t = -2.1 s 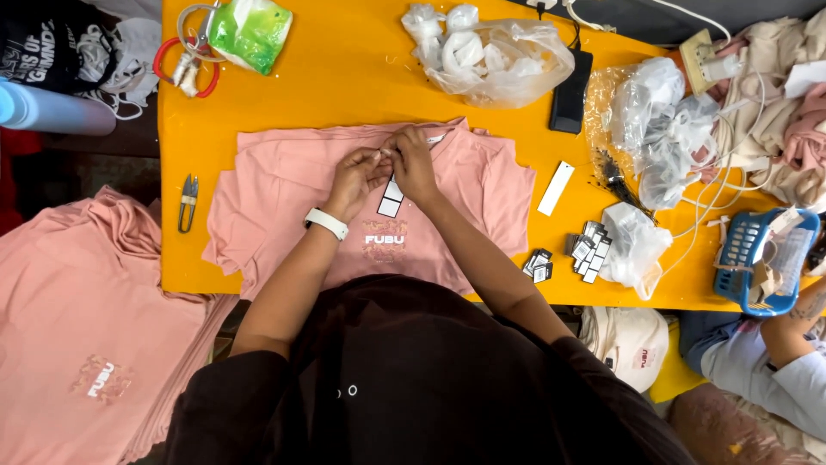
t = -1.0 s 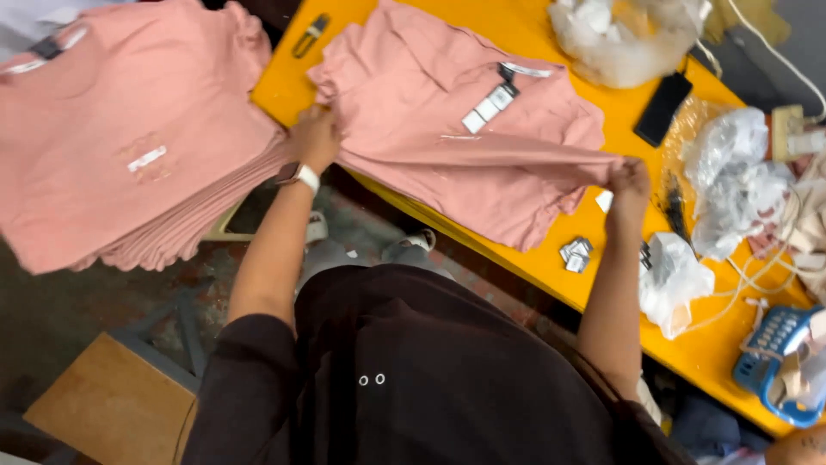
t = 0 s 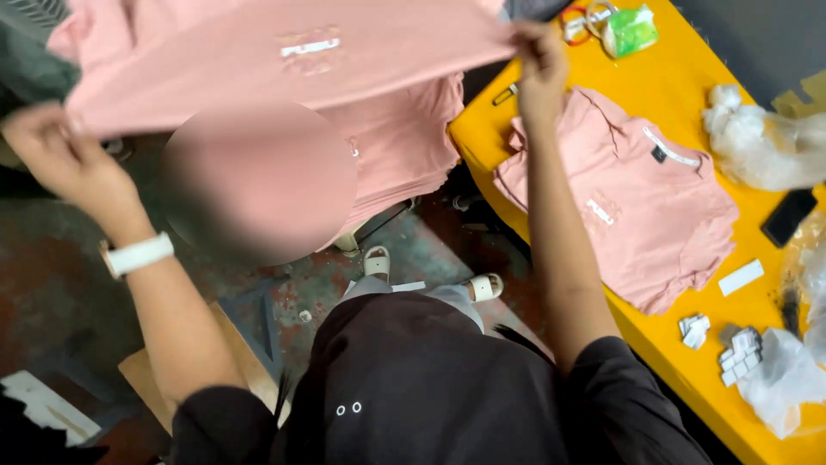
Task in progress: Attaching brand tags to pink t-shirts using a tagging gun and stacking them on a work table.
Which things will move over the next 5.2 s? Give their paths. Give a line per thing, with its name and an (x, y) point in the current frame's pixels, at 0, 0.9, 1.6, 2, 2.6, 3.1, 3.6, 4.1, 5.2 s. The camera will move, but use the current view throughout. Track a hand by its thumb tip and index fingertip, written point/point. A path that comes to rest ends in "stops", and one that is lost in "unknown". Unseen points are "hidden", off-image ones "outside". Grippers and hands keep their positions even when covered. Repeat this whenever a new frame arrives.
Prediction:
pink FUBU t-shirt: (297, 52) (306, 141) stops
black and white hang tag: hidden (740, 373) (738, 374) (761, 365) (732, 310) (760, 302) (729, 289) (743, 288) (611, 213)
left hand: (70, 115)/(66, 118) (641, 311)/(647, 310) (701, 348)/(702, 342) (780, 353)/(775, 350) (746, 302)/(748, 289) (776, 298)/(780, 289) (750, 284)/(751, 273) (763, 281)/(772, 269) (629, 197)/(641, 187)
right hand: (524, 57)/(515, 36) (667, 341)/(686, 355) (718, 377)/(729, 391) (745, 384)/(746, 386) (778, 403)/(786, 403) outside outside (815, 303)/outside (666, 183)/(667, 183)

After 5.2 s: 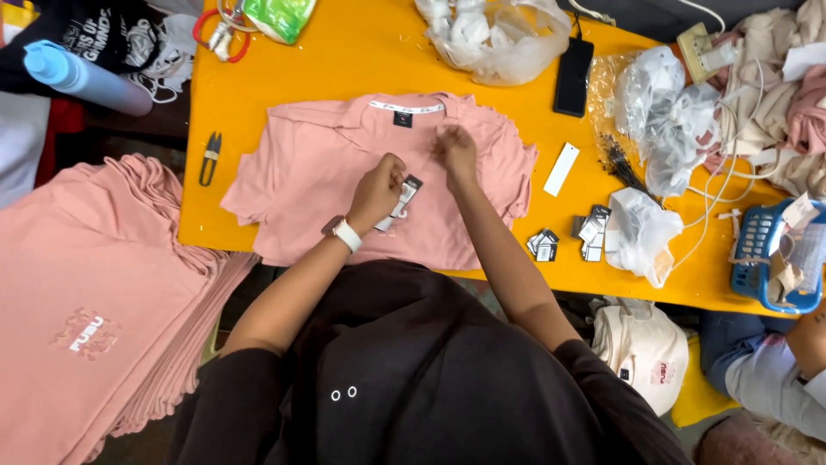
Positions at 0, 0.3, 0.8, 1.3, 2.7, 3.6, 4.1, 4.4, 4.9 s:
pink FUBU t-shirt: (385, 191) (385, 191) (385, 191) (385, 191) (385, 191) (385, 191) (401, 195) (405, 182) (288, 252)
black and white hang tag: (400, 203) (402, 185) (402, 185) (402, 185) (398, 164) (408, 171) (408, 171) (408, 171) hidden
left hand: (398, 185)/(403, 168) (398, 150)/(400, 129) (411, 124)/(408, 123) (409, 125)/(409, 123) (391, 123)/(395, 122) (390, 148)/(393, 140) (273, 255)/(261, 245) (266, 237)/(258, 237) outside
right hand: (437, 132)/(440, 129) (428, 125)/(422, 116) (424, 128)/(420, 110) (427, 127)/(420, 105) (401, 112)/(395, 110) (431, 130)/(439, 119) (524, 248)/(524, 247) (532, 220)/(530, 226) (433, 166)/(445, 156)

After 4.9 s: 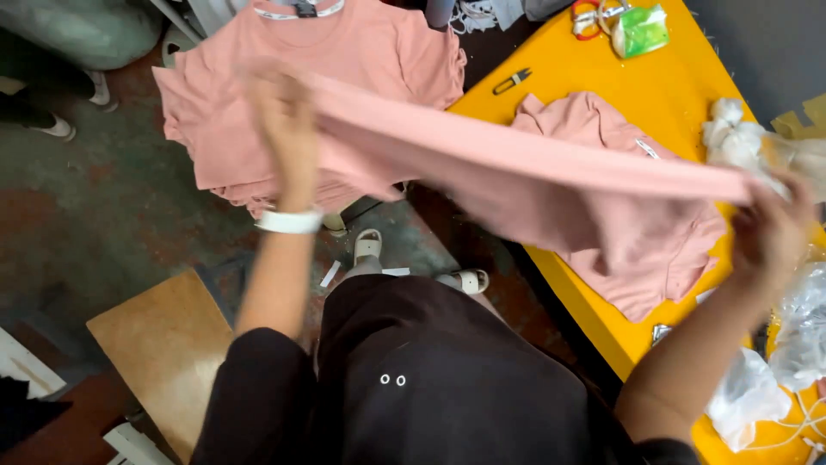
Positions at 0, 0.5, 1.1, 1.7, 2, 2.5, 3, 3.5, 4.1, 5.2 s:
pink FUBU t-shirt: (516, 174) (301, 3) (316, 110) stops
black and white hang tag: hidden hidden hidden (692, 373) (692, 373) (715, 383) (710, 301) (722, 273) (714, 246) (590, 212)
right hand: (744, 183)/(763, 182) (567, 5)/(562, 13) (587, 293)/(589, 291) (651, 364)/(657, 370) (685, 380)/(686, 382) (712, 399)/(714, 404) (785, 322)/(795, 322) outside (790, 251)/(806, 248) (653, 174)/(654, 168)

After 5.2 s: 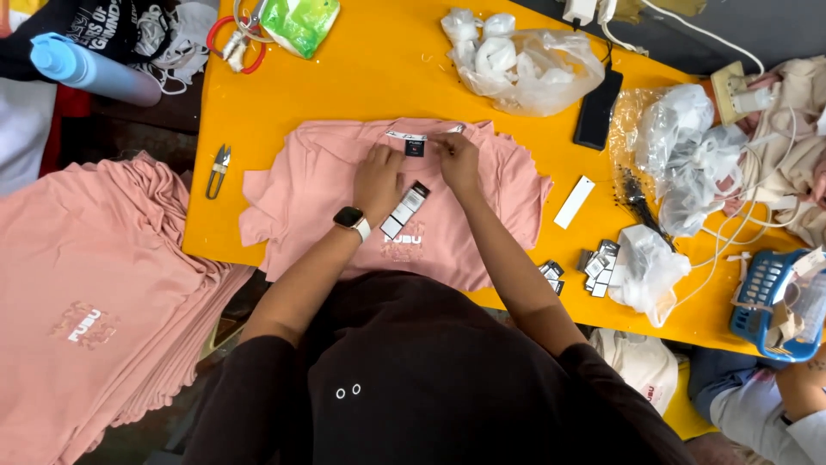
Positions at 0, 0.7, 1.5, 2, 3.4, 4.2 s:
black and white hang tag: (404, 209) (404, 209) (436, 200) hidden (411, 188) (410, 186)
left hand: (401, 176)/(403, 161) (418, 153)/(415, 151) (434, 213)/(430, 216) (462, 206)/(454, 211) (406, 150)/(411, 150) (405, 152)/(410, 153)
right hand: (435, 140)/(431, 135) (433, 152)/(427, 135) (432, 157)/(434, 139) (430, 161)/(431, 141) (415, 142)/(413, 143) (418, 142)/(416, 144)

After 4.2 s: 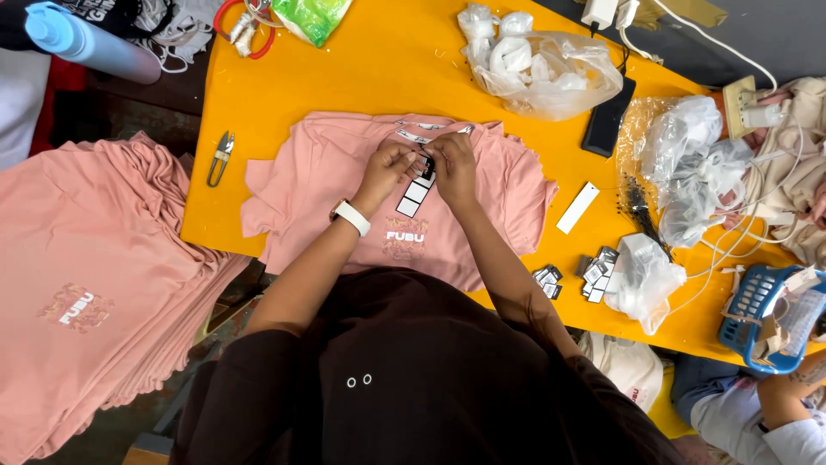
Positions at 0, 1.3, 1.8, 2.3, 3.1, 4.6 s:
pink FUBU t-shirt: (403, 213) (408, 203) (356, 254) outside (96, 284) (96, 284)
left hand: (414, 155)/(420, 155) (279, 264)/(269, 259) (20, 445)/outside unknown
right hand: (429, 146)/(427, 148) (518, 266)/(524, 266) (562, 227)/(560, 189) outside (468, 309)/(471, 305) (607, 327)/(612, 329)

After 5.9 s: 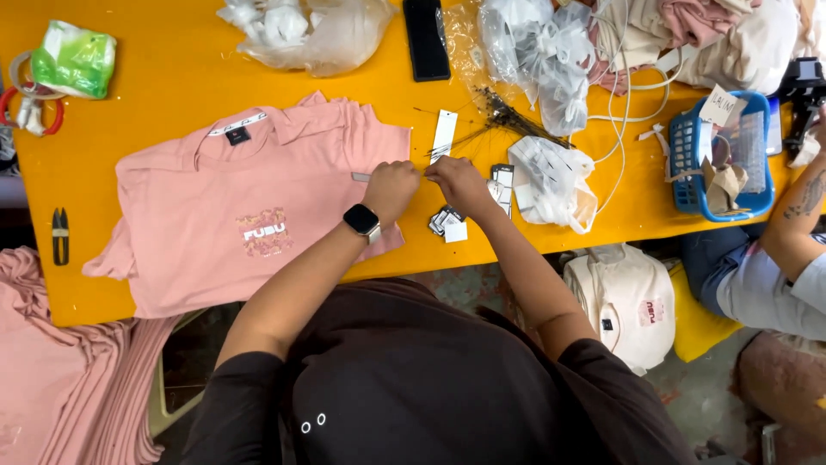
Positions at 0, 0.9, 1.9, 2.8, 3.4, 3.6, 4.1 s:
black and white hang tag: (364, 177) (365, 216) (389, 204) (288, 198) (254, 229) (264, 227) (267, 196)
left hand: (409, 180)/(411, 185) (357, 217)/(365, 214) (389, 198)/(392, 190) (279, 199)/(274, 193) (240, 204)/(245, 205) (248, 206)/(252, 204) (248, 158)/(238, 143)
right hand: (431, 174)/(429, 175) (476, 150)/(473, 125) (439, 128)/(433, 115) (296, 193)/(290, 190) (256, 201)/(247, 192) (266, 183)/(262, 180) (265, 143)/(249, 137)

